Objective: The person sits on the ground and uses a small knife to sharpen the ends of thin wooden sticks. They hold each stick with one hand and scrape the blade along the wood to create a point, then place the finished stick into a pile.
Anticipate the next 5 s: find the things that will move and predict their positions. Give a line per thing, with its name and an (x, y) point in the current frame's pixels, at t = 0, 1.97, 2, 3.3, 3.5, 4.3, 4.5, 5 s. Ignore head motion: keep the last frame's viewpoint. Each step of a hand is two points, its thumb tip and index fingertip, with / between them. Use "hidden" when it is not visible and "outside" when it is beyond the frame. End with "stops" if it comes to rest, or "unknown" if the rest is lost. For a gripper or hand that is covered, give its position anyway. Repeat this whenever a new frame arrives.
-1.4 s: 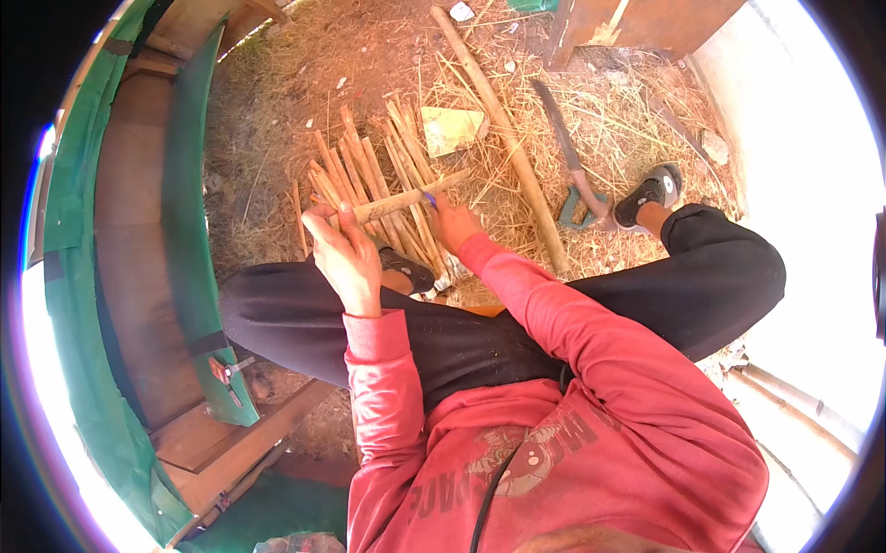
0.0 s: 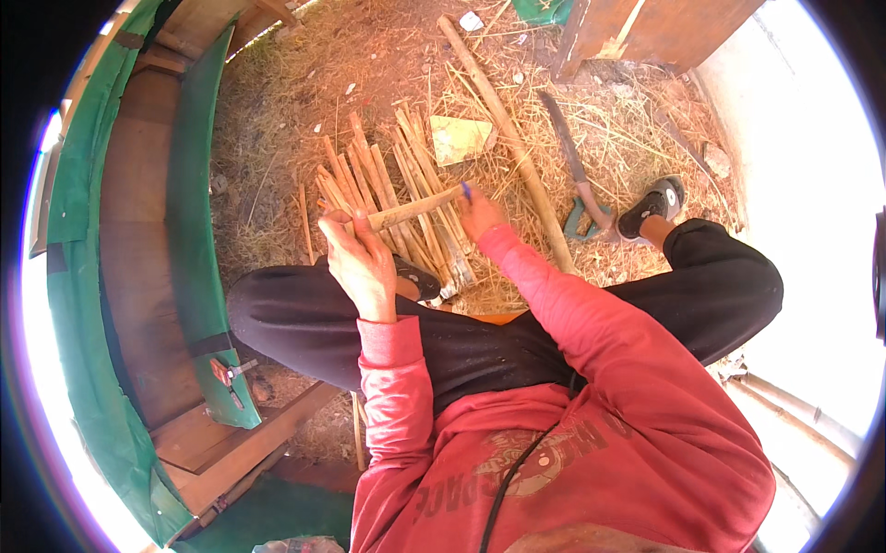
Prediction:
small blue-handled knife: (467, 192) (409, 225) (408, 224) (434, 219) (453, 211) (437, 205) (481, 220) (433, 206)
right hand: (460, 197)/(467, 195) (412, 239)/(412, 223) (411, 240)/(412, 224) (433, 229)/(443, 220) (462, 222)/(463, 215) (444, 216)/(451, 209) (483, 227)/(488, 220) (428, 213)/(437, 207)

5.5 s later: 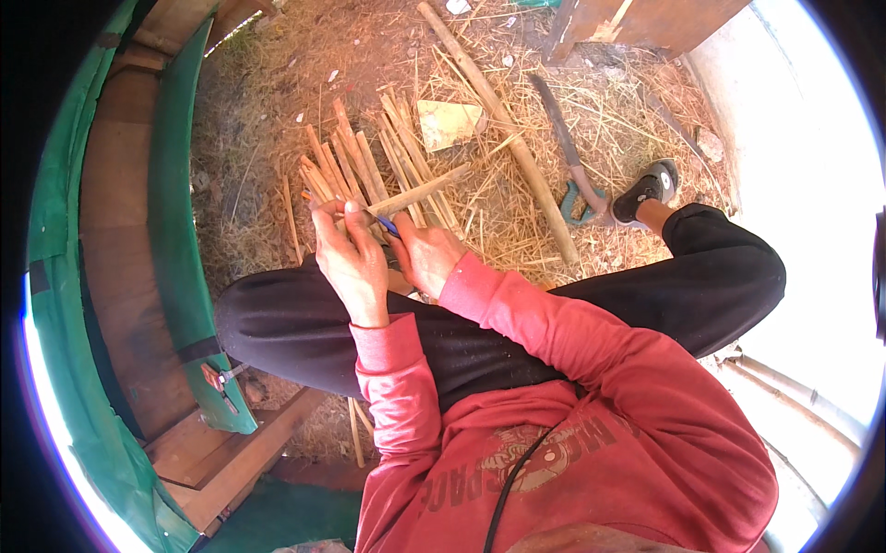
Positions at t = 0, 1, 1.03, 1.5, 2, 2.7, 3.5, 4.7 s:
small blue-handled knife: (388, 225) (404, 207) (401, 209) (434, 201) (414, 206) (448, 188) (400, 214) (468, 199)
left hand: (347, 202)/(341, 209) (359, 198)/(351, 202) (359, 197)/(351, 202) (360, 194)/(352, 200) (361, 189)/(353, 195) (367, 189)/(359, 193) (359, 212)/(359, 210) (364, 213)/(360, 210)
right hand: (395, 236)/(404, 226) (408, 223)/(414, 209) (408, 224)/(416, 210) (436, 212)/(441, 202) (415, 219)/(422, 208) (452, 200)/(462, 196) (407, 221)/(421, 225) (467, 202)/(475, 211)

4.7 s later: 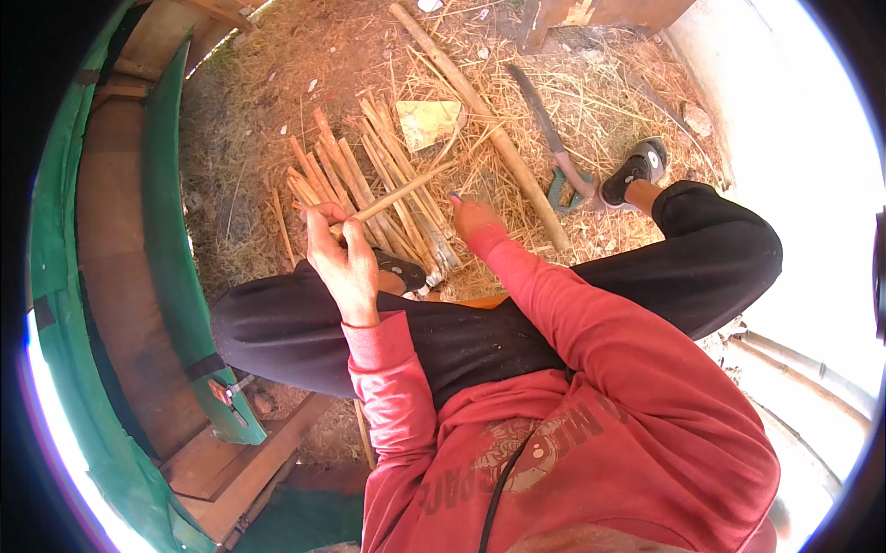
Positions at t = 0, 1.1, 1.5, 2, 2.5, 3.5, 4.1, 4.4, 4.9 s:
small blue-handled knife: (454, 198) (433, 192) (512, 207) (386, 222) (416, 207) (446, 200) (403, 212) (432, 195) (449, 194)
right hand: (453, 201)/(462, 208) (431, 196)/(445, 200) (505, 215)/(508, 207) (383, 231)/(397, 231) (413, 214)/(429, 217) (441, 205)/(455, 209) (408, 217)/(422, 221) (428, 199)/(442, 205) (445, 197)/(460, 203)

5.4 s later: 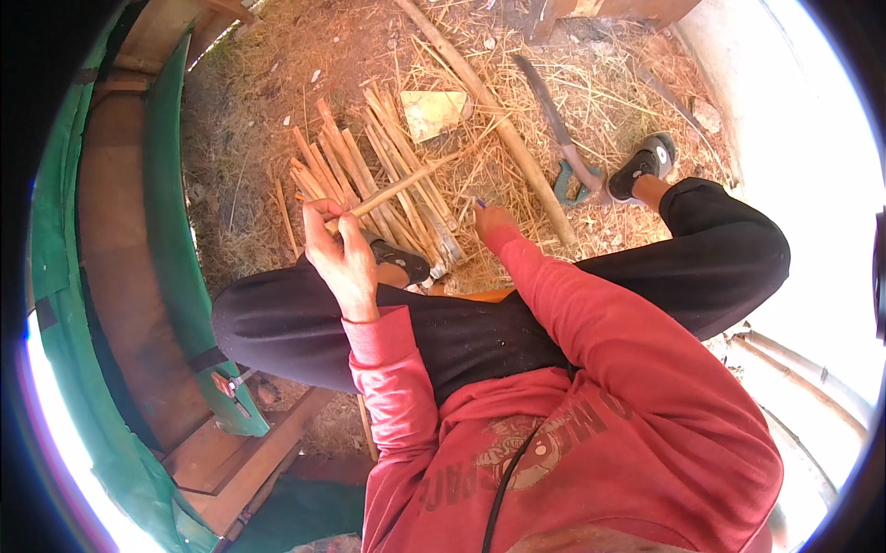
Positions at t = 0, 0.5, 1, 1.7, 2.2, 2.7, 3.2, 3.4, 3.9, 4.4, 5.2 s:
small blue-handled knife: (480, 205) (451, 191) (447, 182) (438, 162) (516, 176) (376, 218) (378, 211) (381, 212) (436, 200) (402, 201) (380, 206)
left hand: (340, 214)/(338, 212) (345, 219)/(344, 217) (345, 217)/(344, 211) (357, 210)/(340, 208) (338, 205)/(328, 205) (337, 207)/(323, 210) (338, 210)/(330, 194) (342, 211)/(332, 196) (329, 225)/(319, 210) (332, 222)/(328, 204) (334, 219)/(329, 204)
right hand: (470, 216)/(479, 212) (445, 196)/(461, 199) (442, 182)/(449, 192) (432, 166)/(438, 165) (514, 156)/(498, 157) (381, 228)/(387, 214) (376, 228)/(387, 217) (383, 233)/(387, 213) (413, 212)/(421, 200) (399, 216)/(410, 207) (393, 218)/(399, 204)

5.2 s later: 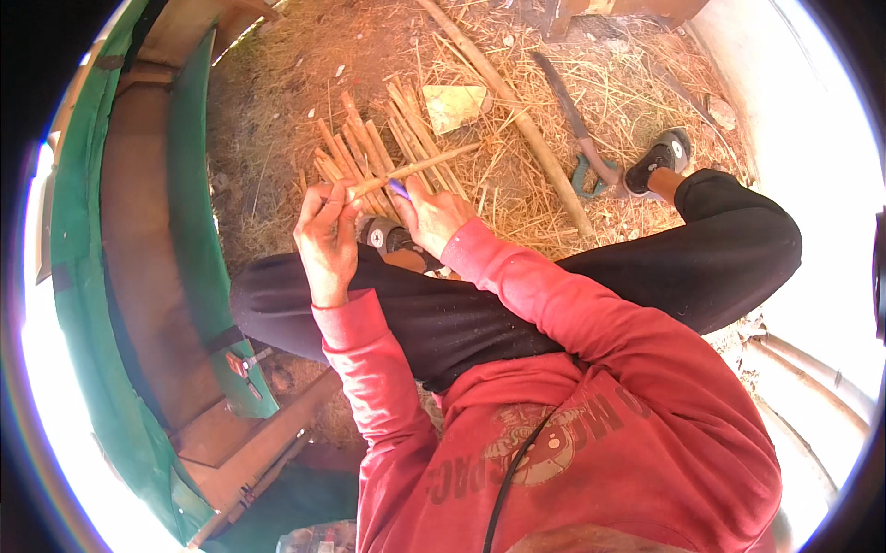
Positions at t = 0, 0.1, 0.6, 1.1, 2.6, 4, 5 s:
thin wooden stick: (413, 167) (411, 169) (412, 162) (413, 160) (422, 159) stops
small blue-handled knife: (397, 188) (452, 187) (408, 190) (433, 177) (467, 173) (413, 181) (415, 182)
left hand: (352, 196)/(347, 181) (353, 201)/(350, 187) (354, 190)/(349, 171) (356, 186)/(353, 168) (369, 189)/(363, 172) stops
right hand: (410, 200)/(416, 187) (440, 196)/(444, 192) (407, 202)/(419, 191) (430, 186)/(439, 180) (456, 183)/(469, 185) (411, 193)/(424, 189) (417, 189)/(427, 181)

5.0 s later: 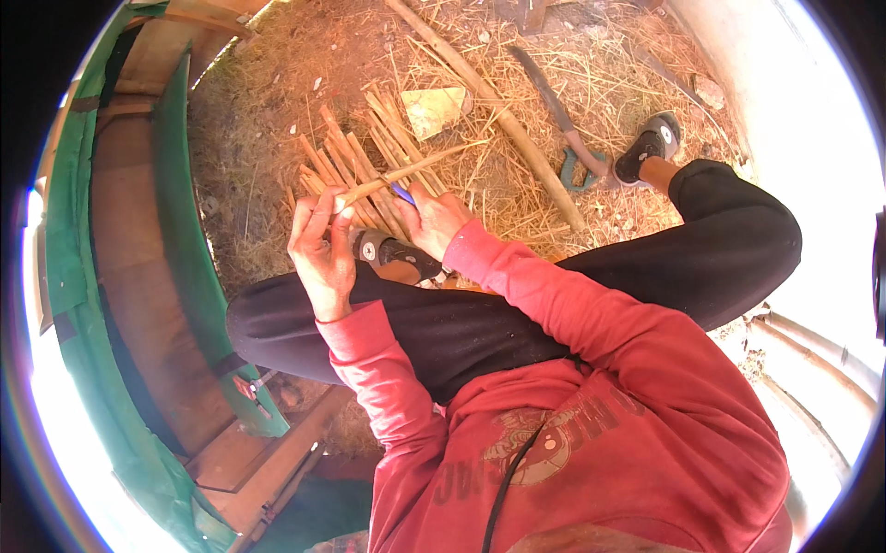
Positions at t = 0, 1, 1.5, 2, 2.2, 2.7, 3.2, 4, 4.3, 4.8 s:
small blue-handled knife: (401, 194) (406, 184) (442, 181) (418, 178) (437, 174) (444, 177) (456, 169) (455, 159) (381, 188) (392, 191)
right hand: (404, 202)/(413, 191) (403, 192)/(409, 187) (437, 185)/(448, 184) (414, 187)/(425, 183) (433, 181)/(443, 178) (434, 189)/(447, 189) (451, 178)/(464, 181) (452, 154)/(447, 177) (382, 197)/(385, 187) (392, 203)/(399, 189)

